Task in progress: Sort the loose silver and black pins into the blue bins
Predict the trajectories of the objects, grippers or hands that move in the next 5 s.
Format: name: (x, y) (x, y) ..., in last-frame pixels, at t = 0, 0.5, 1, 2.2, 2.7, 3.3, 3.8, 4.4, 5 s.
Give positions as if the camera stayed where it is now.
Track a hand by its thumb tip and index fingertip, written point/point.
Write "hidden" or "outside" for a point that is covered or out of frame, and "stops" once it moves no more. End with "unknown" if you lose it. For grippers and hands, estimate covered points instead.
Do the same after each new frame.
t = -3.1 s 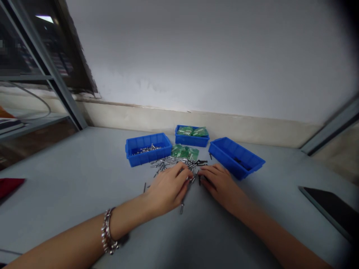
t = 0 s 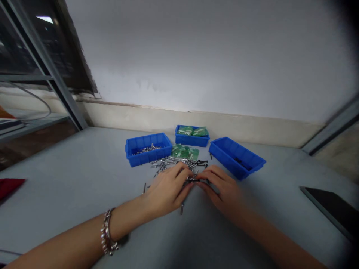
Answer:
black pin: (195, 180) (195, 179) (195, 178) (195, 177) (195, 177) (195, 176) (195, 177) (195, 177) (213, 162)
left hand: (191, 184)/(194, 179) (190, 182)/(192, 180) (190, 181)/(192, 180) (189, 180)/(192, 180) (189, 180)/(193, 177) (188, 178)/(193, 178) (190, 180)/(193, 177) (188, 177)/(193, 178) (190, 180)/(193, 174)
right hand: (200, 181)/(196, 180) (199, 180)/(196, 179) (200, 181)/(195, 179) (200, 181)/(195, 178) (201, 181)/(195, 179) (201, 181)/(196, 176) (202, 181)/(196, 180) (201, 181)/(196, 176) (219, 165)/(214, 162)

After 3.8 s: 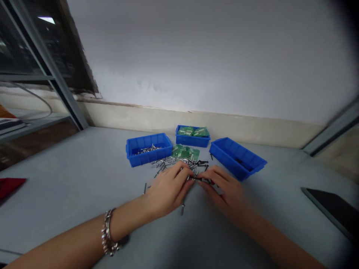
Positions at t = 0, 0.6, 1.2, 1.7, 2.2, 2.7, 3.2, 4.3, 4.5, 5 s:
black pin: (196, 178) (196, 178) (214, 163) (251, 154) (240, 161) hidden hidden hidden hidden hidden
black pin: hidden hidden (208, 180) (208, 180) (208, 180) (208, 180) (208, 180) (208, 180) (207, 180) (201, 184)
right hand: (203, 182)/(197, 181) (202, 181)/(197, 176) (220, 166)/(215, 163) (248, 153)/(247, 152) (245, 162)/(243, 162) (245, 162)/(243, 161) (215, 167)/(213, 158) (211, 183)/(201, 177) (210, 182)/(200, 178) (205, 185)/(195, 178)

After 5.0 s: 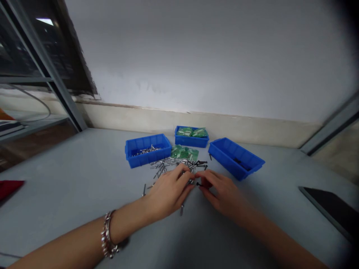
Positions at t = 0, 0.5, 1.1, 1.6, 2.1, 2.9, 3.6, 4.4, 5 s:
right hand: (204, 185)/(193, 178) (203, 186)/(193, 176) (201, 187)/(192, 177) (201, 182)/(198, 183) (202, 181)/(197, 183) (202, 182)/(198, 186) (201, 184)/(197, 188) (201, 183)/(200, 191) (201, 185)/(195, 185)

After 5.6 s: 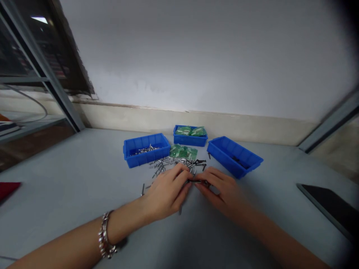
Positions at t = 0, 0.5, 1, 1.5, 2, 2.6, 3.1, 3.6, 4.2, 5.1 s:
black pin: (195, 180) (215, 159) (236, 157) hidden hidden hidden hidden hidden hidden hidden
black pin: hidden (208, 181) (208, 181) (208, 181) (208, 181) (208, 180) (208, 179) (199, 183) (193, 186) (194, 178)
left hand: (189, 185)/(193, 181) (190, 185)/(192, 171) (188, 185)/(193, 174) (188, 186)/(193, 178) (189, 187)/(194, 179) (188, 187)/(194, 180) (188, 186)/(194, 179) (189, 185)/(193, 176) (191, 188)/(192, 185) (186, 180)/(189, 180)
right hand: (198, 184)/(193, 183) (219, 163)/(216, 163) (237, 156)/(238, 163) (239, 156)/(243, 162) (226, 158)/(227, 156) (208, 172)/(204, 173) (212, 178)/(204, 180) (205, 180)/(195, 177) (201, 184)/(195, 184) (198, 181)/(195, 179)

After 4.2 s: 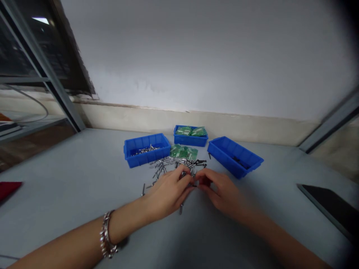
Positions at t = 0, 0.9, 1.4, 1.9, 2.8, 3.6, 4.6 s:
black pin: (194, 186) (195, 178) stops
left hand: (192, 188)/(193, 185) (187, 180)/(189, 180) (189, 180)/(191, 178) (189, 181)/(191, 180) (189, 182)/(192, 176) (188, 179)/(189, 181) (190, 180)/(190, 181)
right hand: (202, 184)/(196, 184) (199, 181)/(196, 179) (200, 179)/(198, 180) (200, 180)/(197, 181) (201, 181)/(197, 181) (200, 182)/(196, 180) (201, 181)/(196, 176)

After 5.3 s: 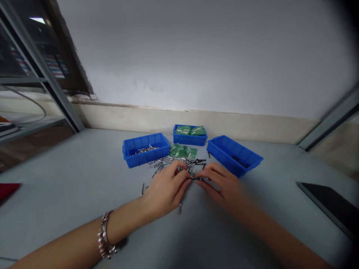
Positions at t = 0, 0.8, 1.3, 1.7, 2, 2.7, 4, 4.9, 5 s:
black pin: (194, 179) (193, 178) (194, 180) (197, 179) (222, 156) hidden hidden hidden hidden
left hand: (188, 181)/(190, 180) (187, 180)/(190, 178) (187, 179)/(189, 181) (190, 182)/(191, 167) (188, 180)/(191, 178) (188, 183)/(191, 181) stops
right hand: (200, 181)/(195, 179) (199, 181)/(195, 175) (198, 183)/(195, 178) (200, 181)/(197, 179) (223, 159)/(220, 157) (236, 156)/(235, 152) (207, 191)/(203, 193) (199, 187)/(195, 186) (201, 185)/(195, 185)

